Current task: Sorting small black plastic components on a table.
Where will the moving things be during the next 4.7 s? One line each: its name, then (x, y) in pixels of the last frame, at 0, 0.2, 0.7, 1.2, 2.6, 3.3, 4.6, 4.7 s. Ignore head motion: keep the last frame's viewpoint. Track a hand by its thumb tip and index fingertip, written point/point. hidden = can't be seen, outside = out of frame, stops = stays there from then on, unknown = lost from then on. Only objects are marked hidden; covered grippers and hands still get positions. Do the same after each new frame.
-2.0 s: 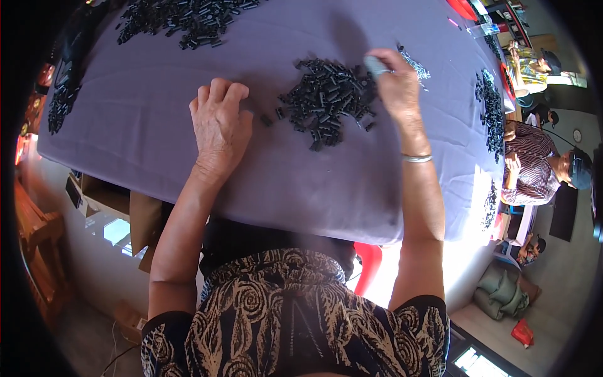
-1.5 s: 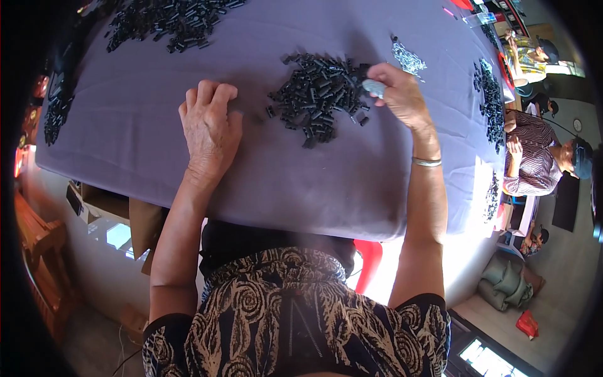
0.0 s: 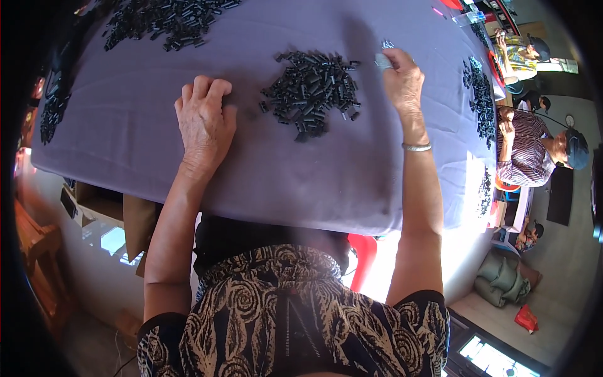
left hand: (222, 108)/(228, 91) (224, 107)/(228, 90) (225, 98)/(228, 83) (227, 92)/(228, 79) (224, 89)/(227, 76) (224, 88)/(226, 77) (297, 129)/(302, 111) (295, 126)/(301, 109)
right hand: (379, 59)/(384, 53) (377, 77)/(388, 65) (404, 92)/(400, 86) (378, 89)/(382, 75) (395, 118)/(392, 103) (365, 120)/(355, 104) (308, 130)/(313, 122) (312, 129)/(317, 122)

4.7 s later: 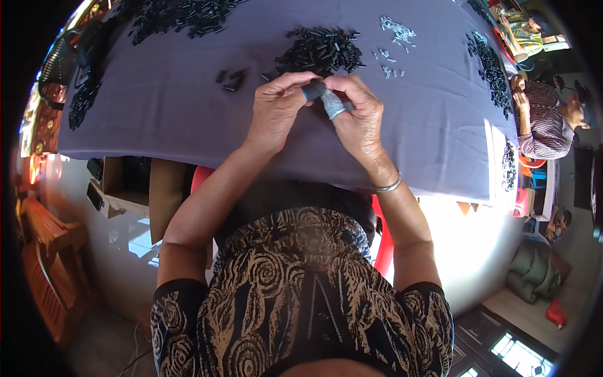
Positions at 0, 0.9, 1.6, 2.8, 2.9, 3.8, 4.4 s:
small black plastic component: (319, 81) (313, 85) (316, 84) (316, 86) (320, 80) (305, 76) (310, 79)
left hand: (310, 89)/(313, 74) (296, 94)/(310, 77) (299, 96)/(311, 81) (300, 95)/(314, 79) (298, 93)/(313, 76) (286, 85)/(306, 70) (293, 87)/(309, 73)
right hand: (327, 92)/(329, 83) (351, 79)/(356, 76) (326, 86)/(323, 78) (326, 85)/(321, 79) (335, 77)/(329, 72) (383, 66)/(381, 58) (371, 72)/(371, 65)

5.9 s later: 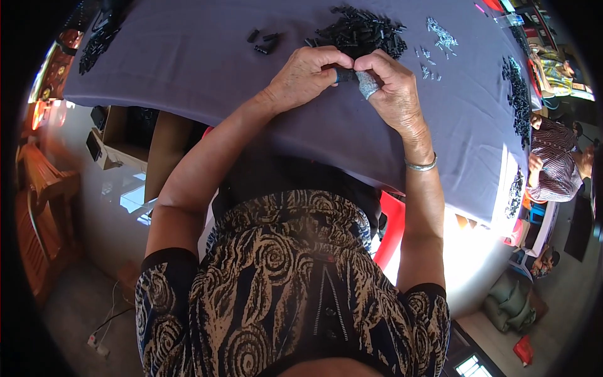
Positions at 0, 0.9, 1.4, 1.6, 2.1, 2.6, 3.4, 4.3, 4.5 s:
left hand: (327, 71)/(352, 63) (359, 83)/(369, 72) (368, 97)/(387, 88) (364, 90)/(380, 84) (361, 90)/(371, 75) (299, 37)/(314, 18) (278, 27)/(279, 14) (315, 38)/(308, 59) (318, 36)/(306, 60)
right hand: (363, 73)/(361, 65) (370, 72)/(363, 95) (349, 82)/(352, 87) (347, 78)/(359, 89) (365, 68)/(362, 89) (359, 77)/(370, 98) (417, 64)/(401, 82) (439, 61)/(432, 59) (411, 63)/(408, 54)

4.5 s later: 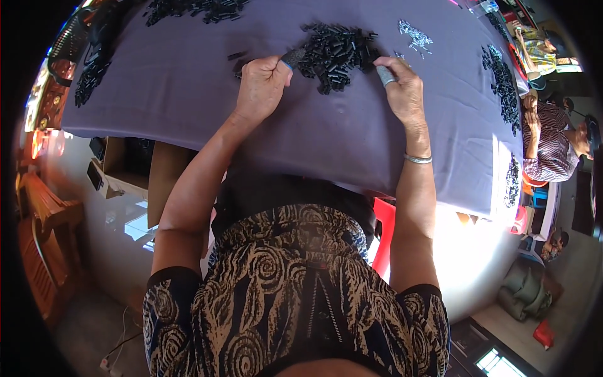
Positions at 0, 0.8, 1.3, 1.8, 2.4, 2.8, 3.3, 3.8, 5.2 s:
small black plastic component: hidden (364, 78) (328, 84) (325, 82) (315, 70) (316, 72) (324, 74) (319, 71) hidden
left hand: (290, 58)/(283, 82) (292, 69)/(275, 79) (302, 79)/(319, 64) (301, 85)/(324, 78) (298, 76)/(317, 72) (296, 78)/(316, 72) (299, 80)/(321, 70) (308, 79)/(310, 72) (243, 48)/(239, 41)
right hand: (385, 70)/(380, 61) (371, 85)/(372, 80) (333, 90)/(337, 82) (340, 82)/(340, 74) (363, 76)/(346, 55) (366, 83)/(359, 69) (337, 83)/(338, 72) (347, 82)/(339, 65) (385, 73)/(379, 61)

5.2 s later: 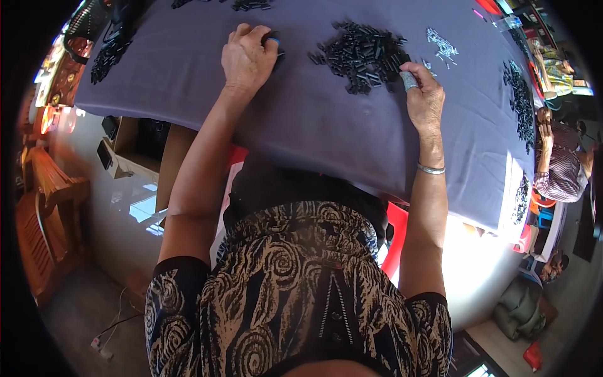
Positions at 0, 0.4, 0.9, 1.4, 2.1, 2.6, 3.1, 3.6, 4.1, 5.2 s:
left hand: (270, 38)/(266, 31) (265, 37)/(264, 30) (264, 37)/(265, 29) (266, 36)/(267, 29) (332, 81)/(348, 71) (336, 88)/(358, 70) (336, 90)/(358, 74) (329, 88)/(353, 76) (332, 90)/(353, 79) (331, 86)/(347, 70)
right hand: (409, 78)/(405, 66) (407, 79)/(402, 67) (393, 82)/(393, 72) (399, 74)/(395, 63) (392, 83)/(391, 75) (379, 84)/(384, 75) (362, 91)/(365, 79) (446, 79)/(448, 76) (421, 64)/(423, 60) (359, 76)/(357, 70)

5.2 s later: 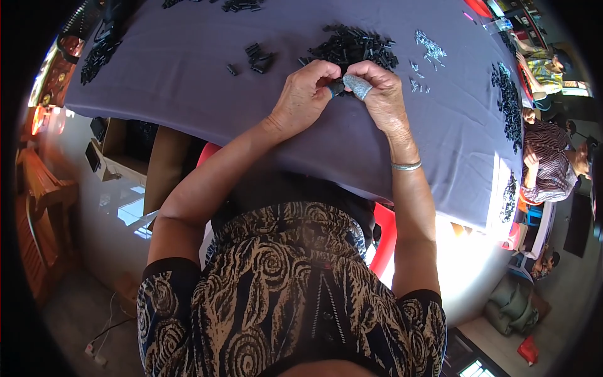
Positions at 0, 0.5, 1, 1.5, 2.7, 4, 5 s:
right hand: (347, 79)/(346, 74) (348, 86)/(348, 84) (386, 70)/(382, 65) (389, 81)/(386, 78) (351, 82)/(348, 76) (358, 80)/(347, 72) (354, 73)/(346, 70)

